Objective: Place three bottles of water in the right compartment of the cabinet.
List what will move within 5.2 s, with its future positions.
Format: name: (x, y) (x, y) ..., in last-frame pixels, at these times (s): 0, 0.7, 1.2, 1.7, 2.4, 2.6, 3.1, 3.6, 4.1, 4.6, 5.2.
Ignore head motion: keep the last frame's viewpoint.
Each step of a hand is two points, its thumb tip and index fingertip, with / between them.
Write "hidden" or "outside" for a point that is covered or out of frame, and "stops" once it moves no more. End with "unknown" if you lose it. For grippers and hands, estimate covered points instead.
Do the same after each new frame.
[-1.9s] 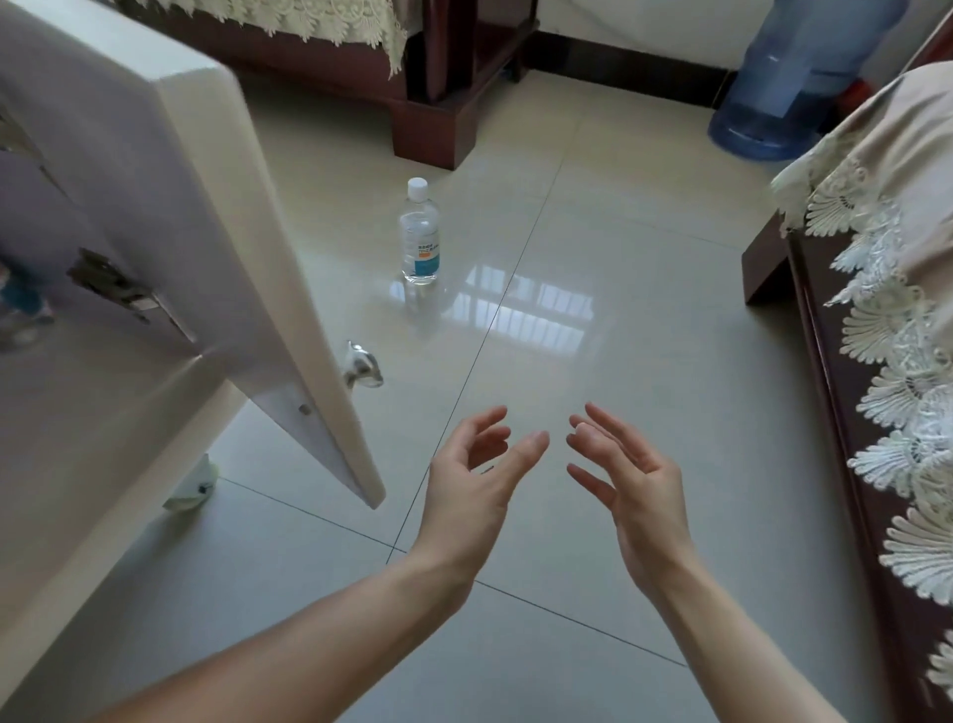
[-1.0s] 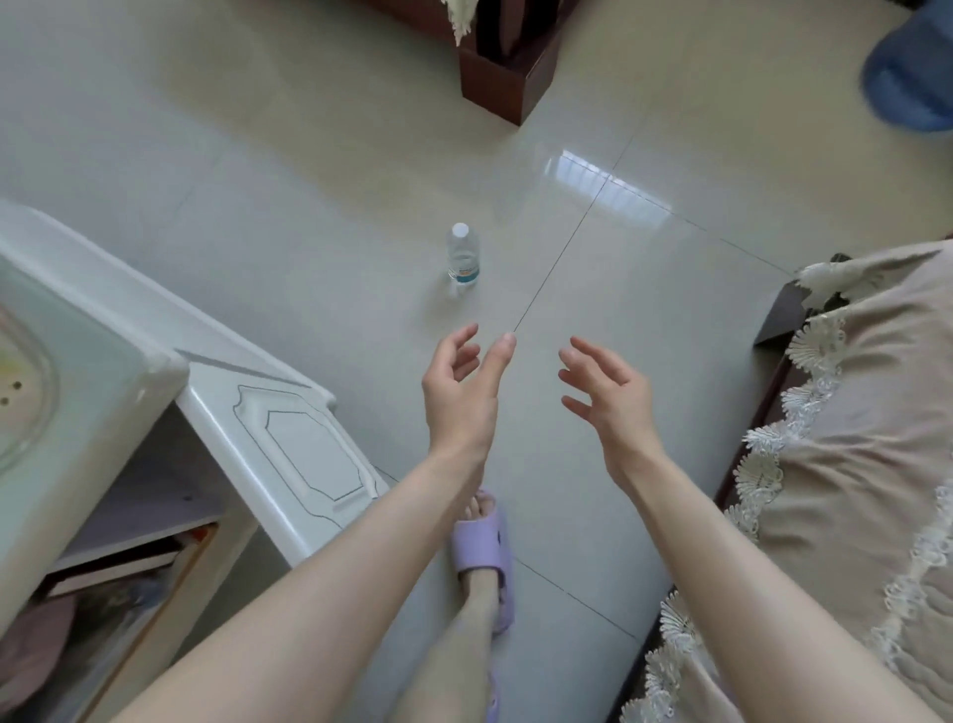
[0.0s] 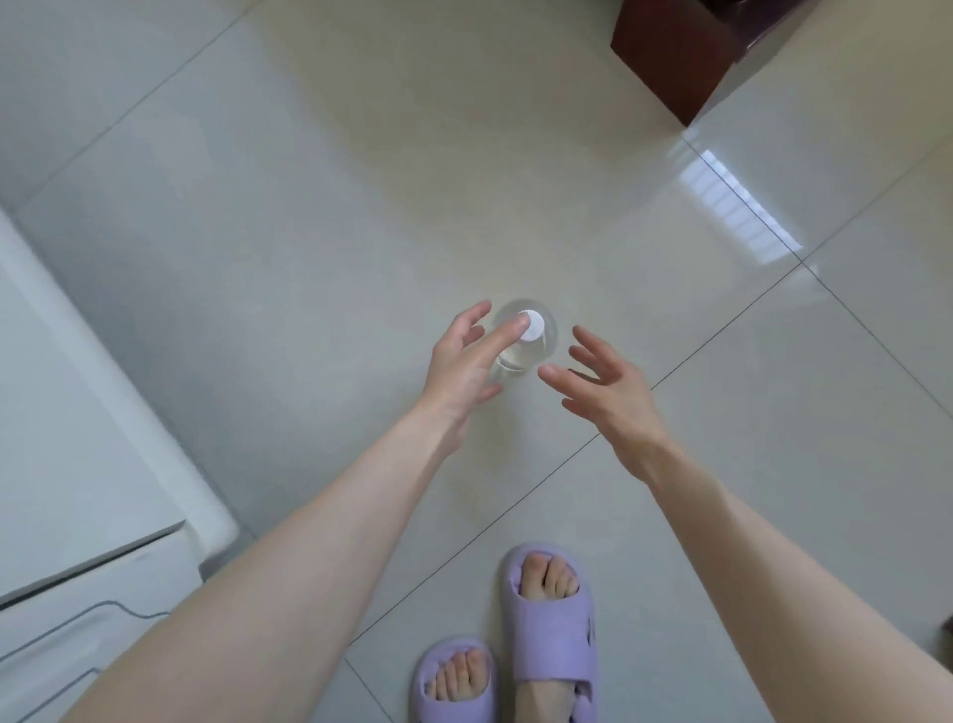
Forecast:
clear bottle with white cap and blue-white label: (523, 335) (538, 321) hidden hidden hidden hidden outside outside outside outside outside
left hand: (526, 315)/(496, 299) (537, 272)/(513, 260) unknown
right hand: (538, 369)/(570, 322) (546, 354)/(553, 279) unknown

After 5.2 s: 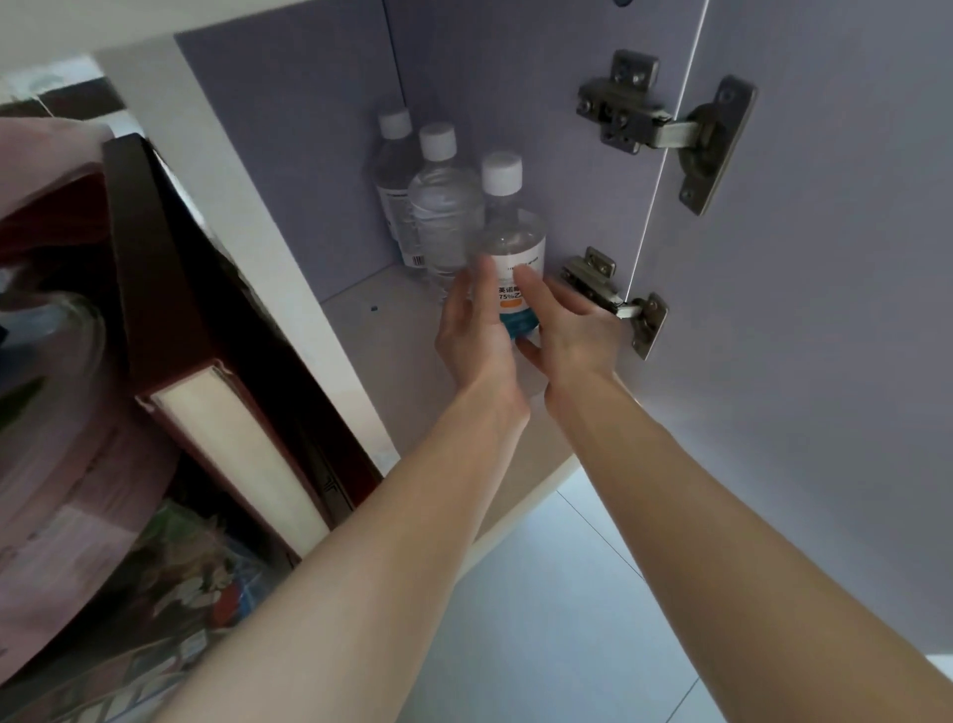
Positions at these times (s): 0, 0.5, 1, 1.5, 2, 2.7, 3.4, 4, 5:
left hand: (490, 258)/(491, 260) (480, 246)/(484, 250) (492, 273)/(475, 276) (522, 360)/(501, 368) unknown
right hand: (509, 272)/(518, 273) (500, 267)/(512, 270) (524, 285)/(529, 286) (643, 347)/(637, 369) unknown

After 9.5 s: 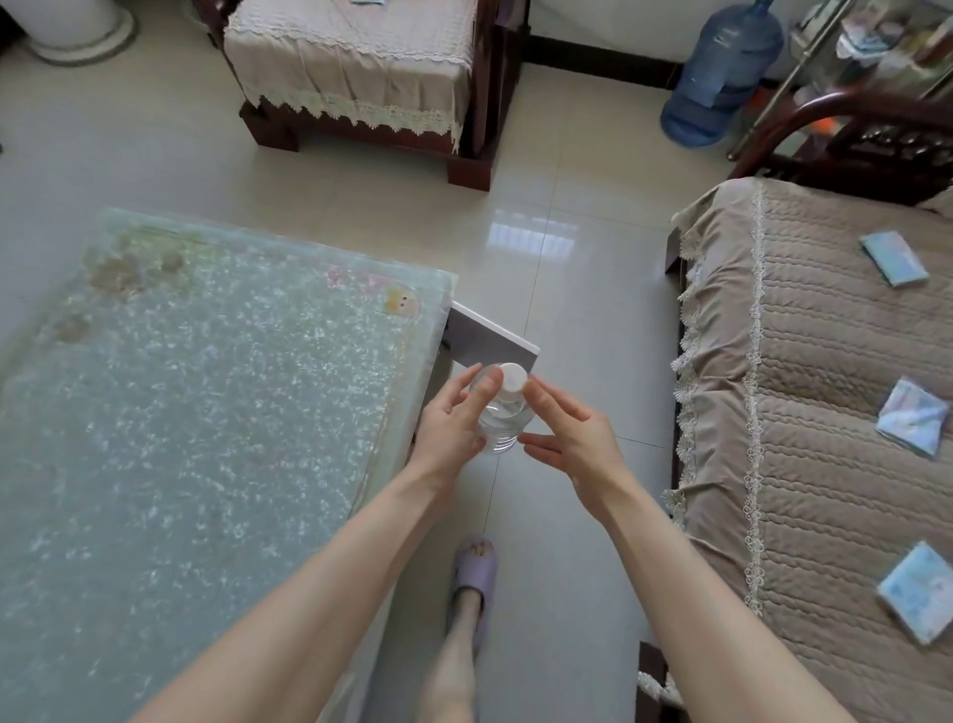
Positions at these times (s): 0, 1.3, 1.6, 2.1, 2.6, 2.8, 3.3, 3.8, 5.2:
clear ribbed bottle with white cap: (503, 410) (463, 379) (448, 377) (434, 372) (429, 370) (427, 367) (423, 363) (422, 368) (389, 372)
left hand: (498, 372)/(491, 362) (445, 363)/(444, 360) (426, 359)/(422, 355) (410, 352)/(409, 348) (414, 361)/(408, 356) (412, 360)/(414, 358) (410, 355)/(410, 354) (409, 359)/(409, 359) (375, 366)/(385, 369)
right hand: (527, 389)/(518, 368) (455, 363)/(454, 363) (437, 359)/(439, 359) (426, 356)/(421, 349) (428, 359)/(424, 351) (425, 356)/(423, 350) (420, 353)/(419, 349) (419, 358)/(417, 359) (385, 366)/(386, 364)

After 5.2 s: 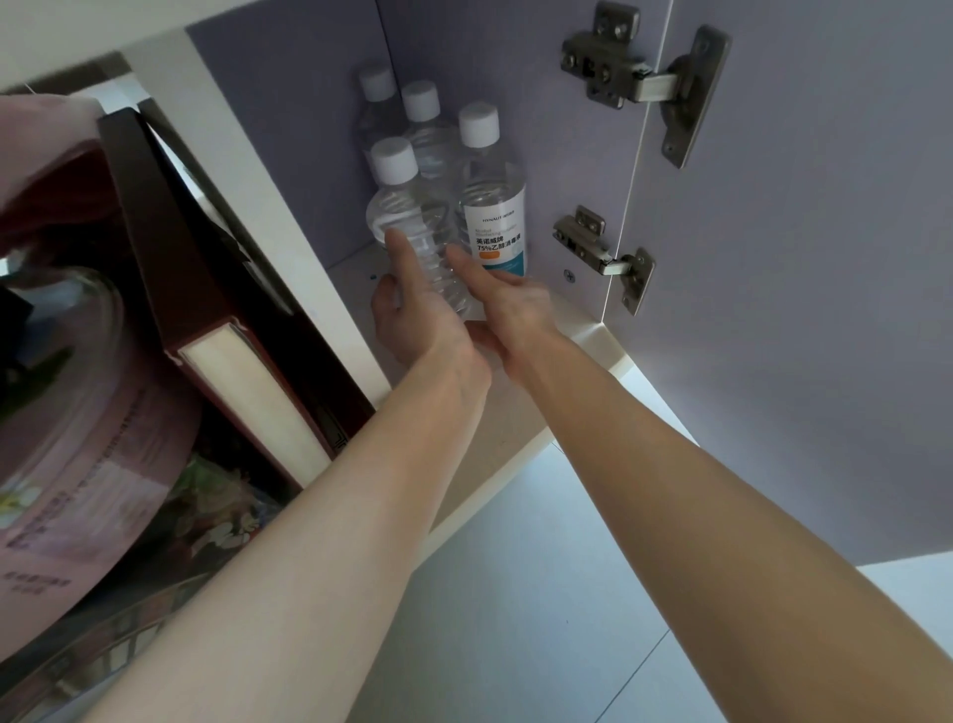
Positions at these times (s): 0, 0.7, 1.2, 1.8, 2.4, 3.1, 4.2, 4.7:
clear ribbed bottle with white cap: (415, 236) (408, 264) (408, 264) (408, 264) (408, 264) hidden hidden hidden
white cabinet door with metal knob: (812, 268) (812, 268) (812, 268) (812, 268) (764, 286) (543, 236) (534, 211) (534, 211)
left hand: (406, 227)/(431, 255) (495, 308)/(480, 318) (616, 390)/(586, 366) unknown
right hand: (440, 255)/(450, 267) (568, 299)/(579, 312) (772, 454)/(735, 440) outside (917, 560)/(868, 511) (442, 438)/(489, 426) (477, 404)/(488, 384) (740, 401)/(724, 373)

